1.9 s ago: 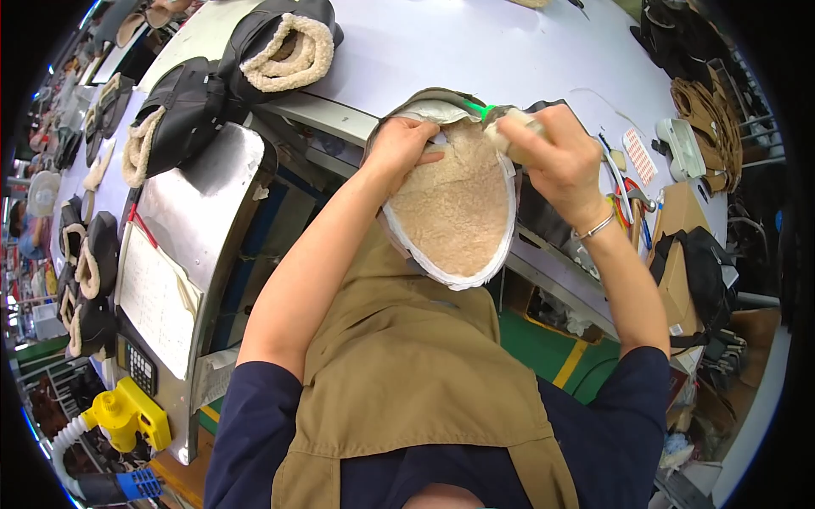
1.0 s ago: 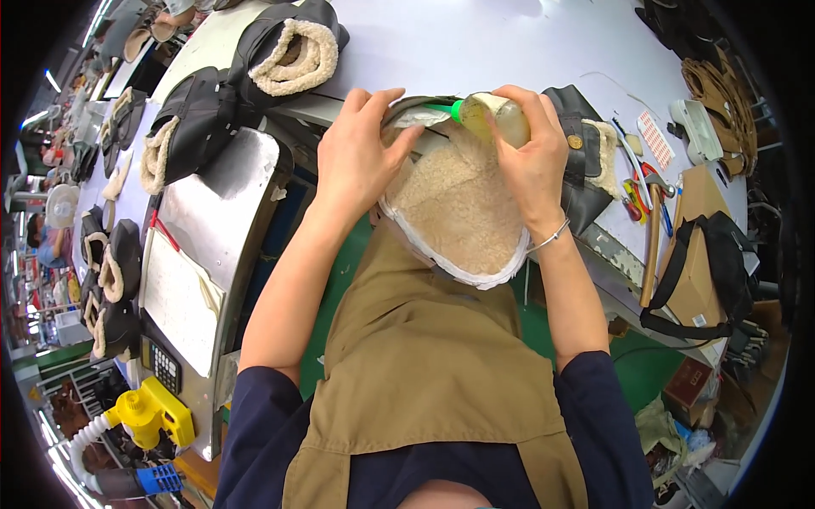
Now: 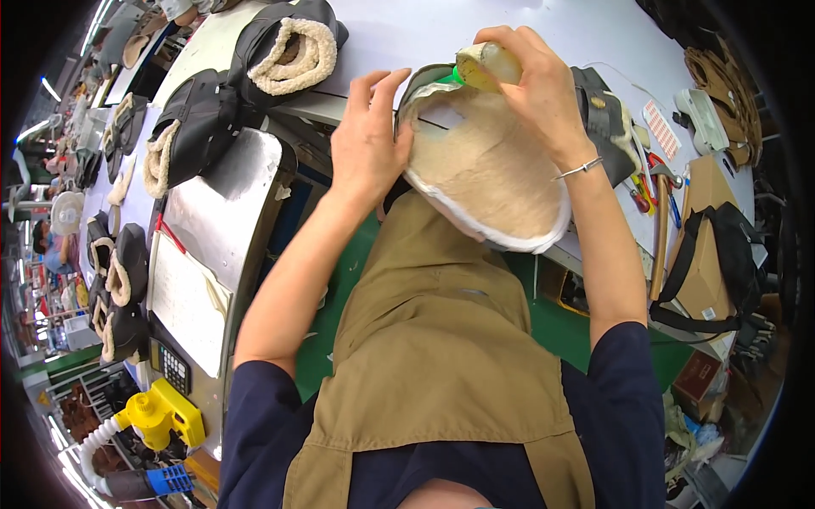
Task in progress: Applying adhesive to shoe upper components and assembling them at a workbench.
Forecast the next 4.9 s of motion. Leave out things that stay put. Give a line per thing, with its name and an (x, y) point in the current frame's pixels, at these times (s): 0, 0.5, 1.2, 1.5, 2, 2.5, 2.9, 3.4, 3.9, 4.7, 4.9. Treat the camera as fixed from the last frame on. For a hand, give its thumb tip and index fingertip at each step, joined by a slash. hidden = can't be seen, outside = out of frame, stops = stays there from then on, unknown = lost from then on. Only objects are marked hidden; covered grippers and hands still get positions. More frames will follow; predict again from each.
glue bottle with green nozzle: (485, 66) (488, 73) (514, 83) (509, 94) (514, 94) (521, 90) (581, 72) (490, 68) (483, 64) (499, 62) (497, 63)
black fleece-lined shoe upper: (486, 165) (476, 172) (463, 148) (455, 156) (455, 154) (457, 155) (456, 153) (456, 148) (460, 148) stops
left hand: (406, 121)/(404, 78) (404, 166)/(400, 122) (432, 112)/(435, 95) (432, 67)/(430, 75) (430, 66)/(434, 74) (441, 85)/(443, 84) (435, 84)/(439, 82) (439, 82)/(443, 82) (454, 88)/(448, 87) (460, 86)/(454, 85) (460, 90)/(455, 88)
right hand: (484, 66)/(485, 42) (489, 74)/(486, 49) (519, 91)/(502, 64) (521, 105)/(502, 74) (526, 106)/(507, 75) (532, 98)/(518, 66) (580, 59)/(590, 52) (495, 72)/(486, 46) (485, 61)/(482, 34) (494, 63)/(497, 39) (500, 67)/(487, 38)

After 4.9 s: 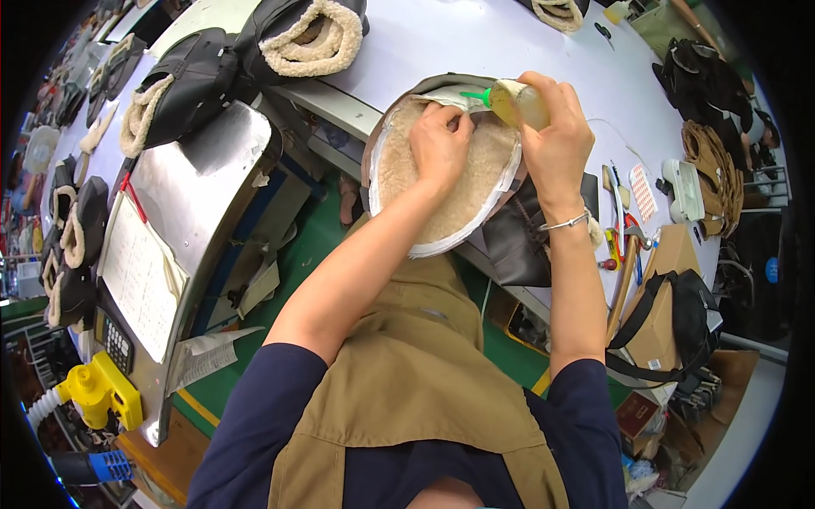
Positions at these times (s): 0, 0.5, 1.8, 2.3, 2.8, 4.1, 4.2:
glue bottle with green nozzle: (517, 103) (525, 89) (547, 116) (538, 114) (515, 113) (508, 120) (493, 116)
right hand: (518, 107)/(517, 78) (520, 88)/(531, 66) (551, 118)/(547, 85) (540, 114)/(540, 81) (525, 113)/(516, 87) (519, 117)/(507, 92) (506, 116)/(492, 92)

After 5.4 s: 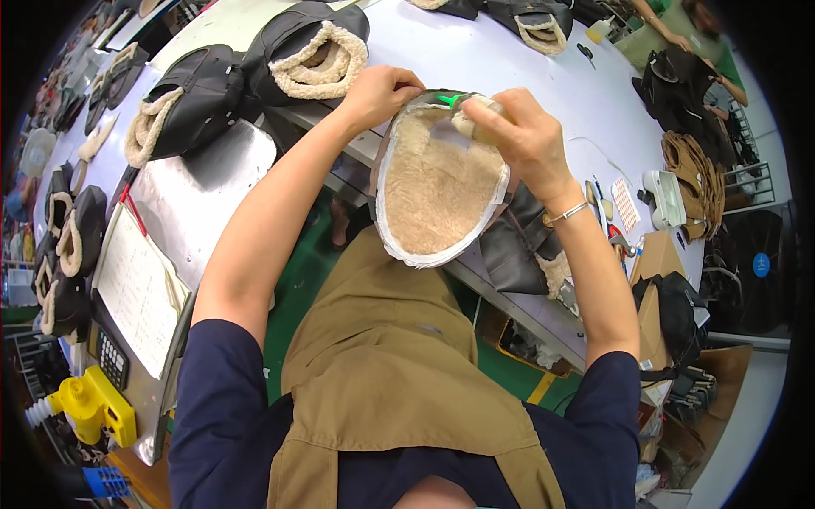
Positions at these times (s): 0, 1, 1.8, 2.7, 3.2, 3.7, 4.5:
glue bottle with green nozzle: (476, 117) (493, 117) (522, 158) (501, 164) (520, 146) (500, 139) (527, 156)
black fleece-lined shoe upper: (441, 181) (445, 192) (457, 211) (451, 211) (455, 206) stops
left hand: (417, 91)/(419, 87) (411, 106)/(418, 103) (454, 167)/(456, 175) (460, 160)/(466, 167) (454, 148)/(467, 155) (454, 149)/(464, 168) (456, 148)/(457, 173)
right hand: (487, 120)/(469, 106) (501, 123)/(487, 109) (520, 152)/(524, 128) (492, 154)/(509, 138) (510, 131)/(529, 118) (488, 128)/(505, 111) (514, 157)/(525, 131)

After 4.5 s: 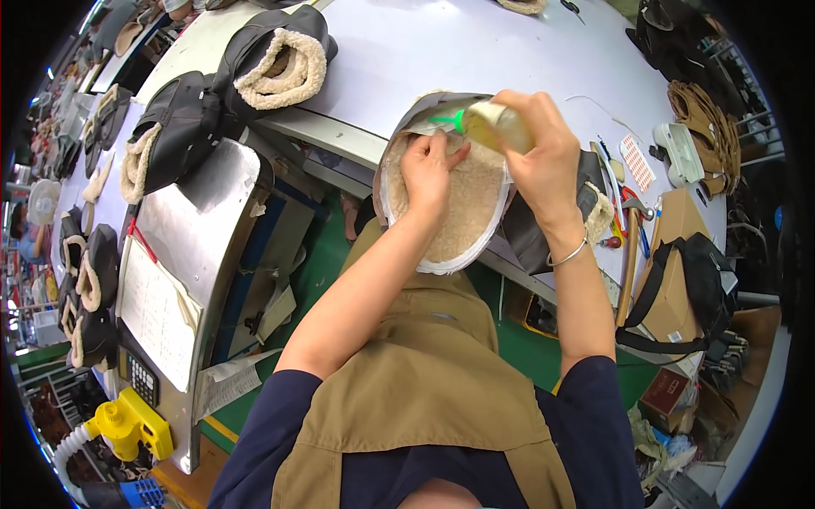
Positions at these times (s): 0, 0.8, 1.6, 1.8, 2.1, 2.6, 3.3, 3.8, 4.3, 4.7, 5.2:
glue bottle with green nozzle: (494, 126) (538, 114) (587, 83) stops
black fleece-lined shoe upper: (451, 182) (453, 180) (449, 179) (451, 181) (446, 183) (452, 182) (463, 115) (460, 57) (456, 12) outside outside
black fleece-lined shoe upper: (560, 214) (560, 214) (560, 214) (560, 214) (560, 214) (560, 214) (558, 225) (488, 158) (483, 134) (475, 68) outside
left hand: (440, 128)/(446, 154) (436, 128)/(445, 135) (429, 142)/(444, 140) (432, 138)/(448, 137) (427, 129)/(442, 130) (380, 152)/(354, 135) (383, 92)/(387, 80) (417, 15)/(419, 8) outside outside unknown
right hand: (496, 128)/(499, 98) (544, 122)/(542, 92) (594, 91)/(614, 95) (610, 93)/(633, 94) (557, 122)/(552, 107) (490, 246)/(487, 258) (540, 52)/(527, 81) (518, 75)/(515, 69) (502, 42)/(512, 46) (555, 2)/(553, 17) unknown

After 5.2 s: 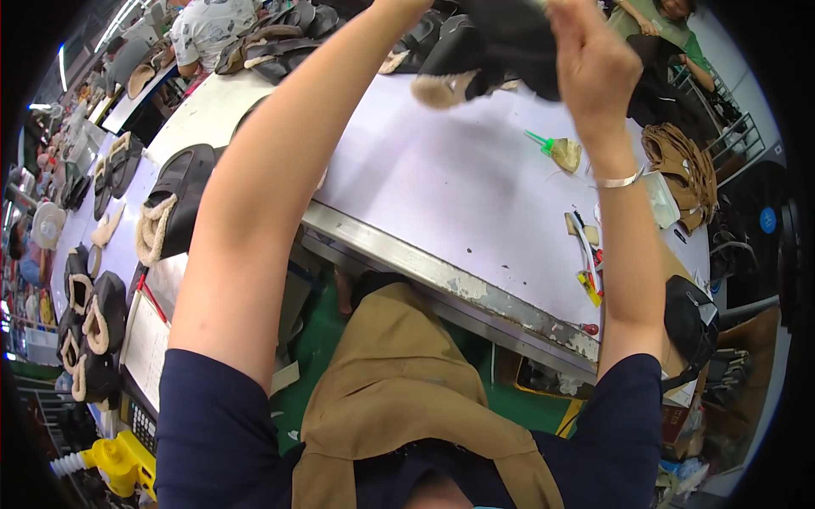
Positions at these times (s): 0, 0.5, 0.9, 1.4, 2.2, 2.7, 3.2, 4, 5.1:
black fleece-lined shoe upper: (516, 36) (396, 224) (379, 241) (379, 236) (396, 253) (407, 255) (407, 254) (468, 259) (480, 263)
black fleece-lined shoe upper: (456, 66) (466, 198) stops
left hand: outside (381, 244)/(406, 213) (385, 263)/(399, 230) (414, 268)/(403, 238) (397, 303)/(396, 283) (414, 307)/(404, 285) (405, 302)/(394, 282) (461, 330)/(462, 321) (475, 333)/(482, 326)
right hand: (551, 5)/(556, 8) (405, 179)/(417, 194) (388, 195)/(417, 215) (393, 211)/(416, 233) (428, 273)/(428, 300) (432, 245)/(414, 242) (435, 242)/(426, 239) (507, 277)/(488, 283) (543, 301)/(542, 286)

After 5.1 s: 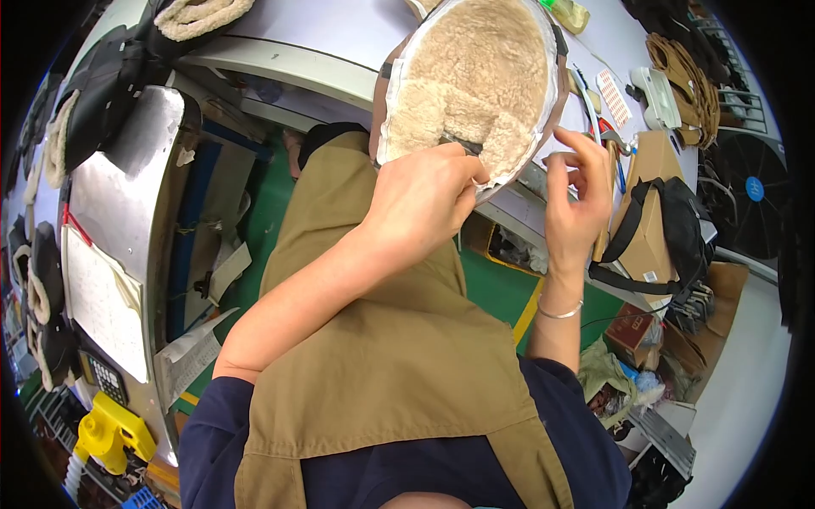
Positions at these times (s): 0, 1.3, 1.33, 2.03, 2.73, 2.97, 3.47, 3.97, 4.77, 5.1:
black fleece-lined shoe upper: (471, 95) (440, 98) (440, 98) (431, 99) (427, 92) (434, 85) (426, 98) (430, 95) (420, 98) (420, 96)
left hand: (464, 187)/(472, 178) (461, 166)/(471, 147) (459, 167)/(470, 148) (418, 158)/(432, 140) (431, 136)/(424, 131) (417, 129)/(409, 123) (424, 126)/(412, 120) (417, 133)/(409, 130) (410, 106)/(398, 106) (415, 107)/(401, 110)
right hand: (554, 156)/(555, 135) (486, 189)/(499, 175) (486, 191)/(499, 177) (478, 195)/(478, 177) (471, 182)/(476, 169) (461, 191)/(477, 187) (465, 185)/(460, 176) (460, 193)/(459, 187) (463, 180)/(468, 178) (466, 183)/(463, 166)

